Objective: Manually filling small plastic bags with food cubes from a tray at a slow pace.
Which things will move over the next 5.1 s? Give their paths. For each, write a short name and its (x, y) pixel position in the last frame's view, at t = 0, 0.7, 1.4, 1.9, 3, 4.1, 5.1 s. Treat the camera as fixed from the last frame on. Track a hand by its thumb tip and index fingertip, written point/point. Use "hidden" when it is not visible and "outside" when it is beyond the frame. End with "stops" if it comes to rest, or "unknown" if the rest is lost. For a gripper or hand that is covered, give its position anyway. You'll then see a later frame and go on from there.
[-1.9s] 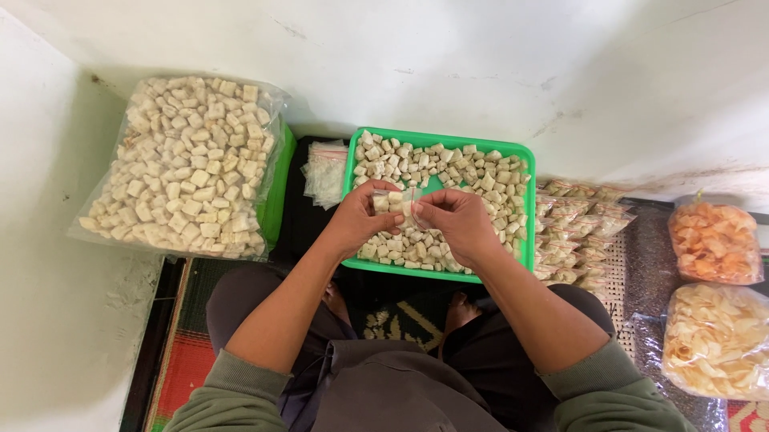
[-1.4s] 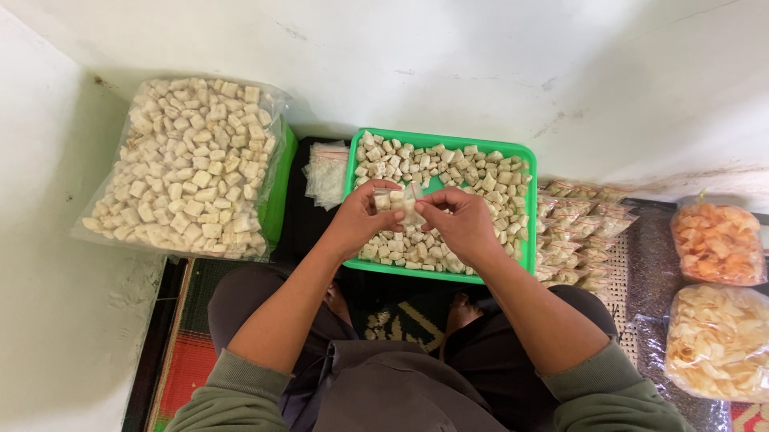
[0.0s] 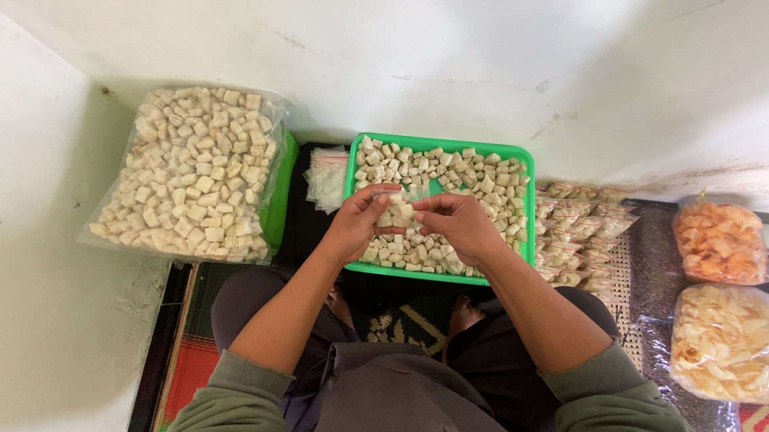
small clear zip bag of food cubes: (400, 209) (394, 214) (394, 212) (395, 201) (384, 196) (387, 196) (393, 206)
pale food cube: hidden hidden hidden hidden hidden (419, 187) (405, 202)
left hand: (385, 195)/(396, 189) (391, 200)/(400, 193) (403, 225)/(401, 195) (398, 208)/(392, 187) (379, 196)/(378, 180) (381, 193)/(382, 182) (396, 208)/(396, 188)
right hand: (414, 218)/(415, 207) (418, 225)/(409, 214) (421, 225)/(407, 217) (439, 203)/(428, 190) (451, 187)/(458, 178) (422, 200)/(427, 182) (409, 202)/(413, 194)

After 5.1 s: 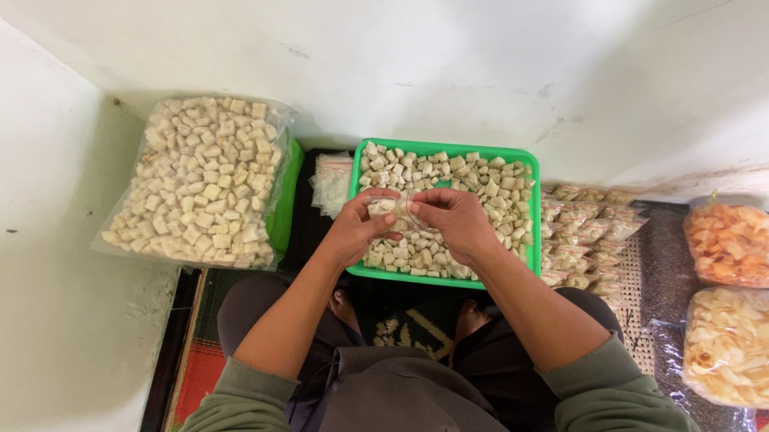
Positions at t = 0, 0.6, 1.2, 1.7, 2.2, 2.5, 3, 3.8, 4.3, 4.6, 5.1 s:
left hand: (394, 214)/(395, 195) (393, 215)/(395, 194) (394, 218)/(395, 195) (400, 222)/(399, 195) (404, 240)/(400, 210) (406, 241)/(404, 212) (409, 241)/(410, 215) (400, 219)/(399, 198) (391, 211)/(395, 196) stops
right hand: (407, 208)/(412, 201) (415, 215)/(418, 207) (410, 217)/(414, 212) (413, 216)/(414, 207) (424, 209)/(421, 207) (418, 215)/(415, 209) (421, 229)/(420, 226) (489, 171)/(487, 165) (458, 192)/(460, 182) (459, 193)/(463, 186) (446, 192)/(442, 177)

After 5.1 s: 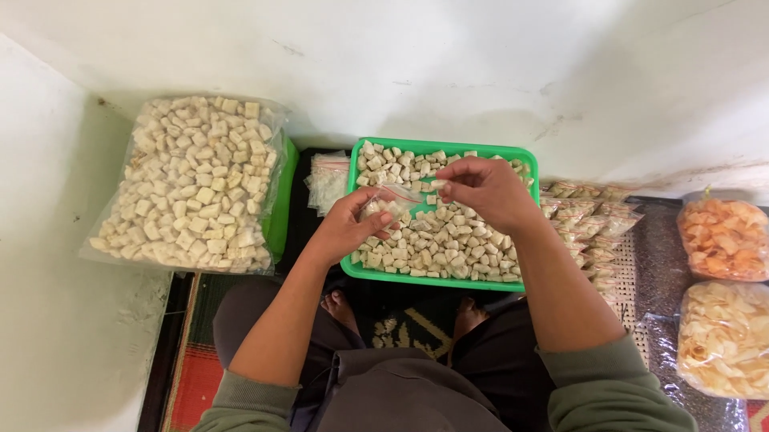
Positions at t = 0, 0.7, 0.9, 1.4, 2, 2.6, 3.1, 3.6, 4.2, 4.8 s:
small clear zip bag of food cubes: (389, 205) (397, 218) (395, 222) stops
pale food cube: (439, 185) (415, 210) (410, 216) hidden hidden hidden hidden hidden hidden hidden
left hand: (392, 215)/(392, 197) (400, 231)/(401, 209) (400, 235)/(400, 210) (404, 240)/(403, 212) (405, 242)/(403, 210) (398, 240)/(399, 208) (399, 246)/(401, 216) (400, 240)/(399, 210) (403, 244)/(401, 208) (405, 245)/(405, 207)
right hand: (447, 191)/(443, 177) (423, 218)/(420, 205) (421, 217)/(413, 209) (420, 223)/(418, 216) (418, 223)/(416, 223) (421, 224)/(413, 221) (423, 228)/(425, 224) (422, 221)/(415, 219) stops

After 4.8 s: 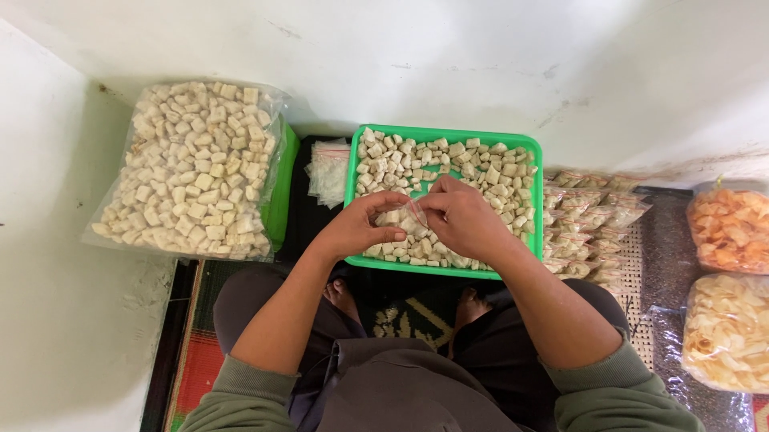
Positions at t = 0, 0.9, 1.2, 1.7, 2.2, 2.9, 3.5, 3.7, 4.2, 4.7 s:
pale food cube: hidden hidden hidden hidden hidden (424, 195) (405, 209) hidden hidden hidden
left hand: (408, 238)/(409, 199) (407, 237)/(408, 204) (406, 226)/(405, 198) (402, 223)/(402, 197) (400, 226)/(396, 193) (401, 225)/(398, 195) (400, 240)/(406, 206) stops
right hand: (430, 211)/(416, 215) (431, 214)/(417, 221) (483, 163)/(468, 155) (477, 169)/(474, 162) (466, 178)/(469, 179) (434, 203)/(430, 192) (417, 214)/(410, 212) (417, 215)/(410, 214) (415, 218)/(415, 218) (415, 220)/(414, 223)

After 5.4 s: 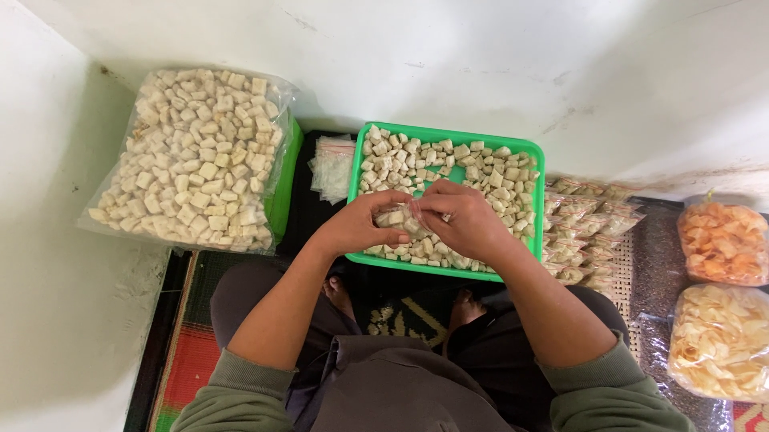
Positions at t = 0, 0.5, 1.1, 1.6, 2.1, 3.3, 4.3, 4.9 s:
left hand: (406, 238)/(412, 202) (405, 235)/(409, 201) (410, 229)/(409, 195) (406, 224)/(404, 191) (405, 226)/(402, 192) (402, 231)/(403, 199) (398, 249)/(407, 222) (401, 236)/(406, 217)
right hand: (422, 210)/(417, 218) (436, 206)/(417, 215) (513, 153)/(508, 146) (489, 172)/(489, 163) (485, 173)/(490, 168) (433, 210)/(435, 197) (416, 226)/(412, 225) (418, 221)/(416, 227)

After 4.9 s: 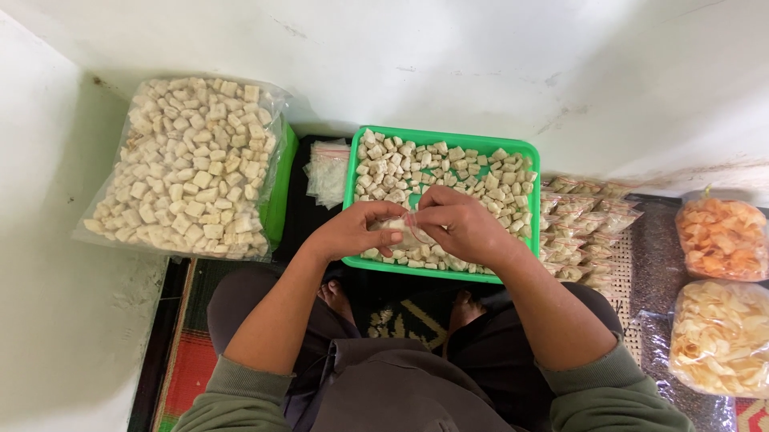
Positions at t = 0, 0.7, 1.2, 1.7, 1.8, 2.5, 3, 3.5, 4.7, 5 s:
small clear zip bag of food cubes: (399, 229) (404, 218) (405, 208) (400, 204) (400, 206) (397, 206) (400, 206) (402, 213) (397, 220) (397, 222)
pale food cube: hidden hidden hidden hidden hidden (480, 172) (441, 182) (417, 206) (410, 215) hidden
left hand: (401, 237)/(406, 218) (399, 221)/(407, 207) (399, 213)/(405, 199) (396, 211)/(402, 194) (395, 213)/(401, 193) (394, 218)/(398, 192) (399, 215)/(402, 186) (406, 227)/(406, 197) (410, 243)/(413, 195) (409, 245)/(411, 196)
right hand: (418, 222)/(416, 228) (432, 207)/(412, 217) (507, 154)/(500, 149) (482, 173)/(476, 168) (482, 171)/(475, 168) (477, 181)/(483, 169) (441, 193)/(443, 174) (423, 210)/(422, 204) (419, 222)/(417, 217) (419, 224)/(418, 218)

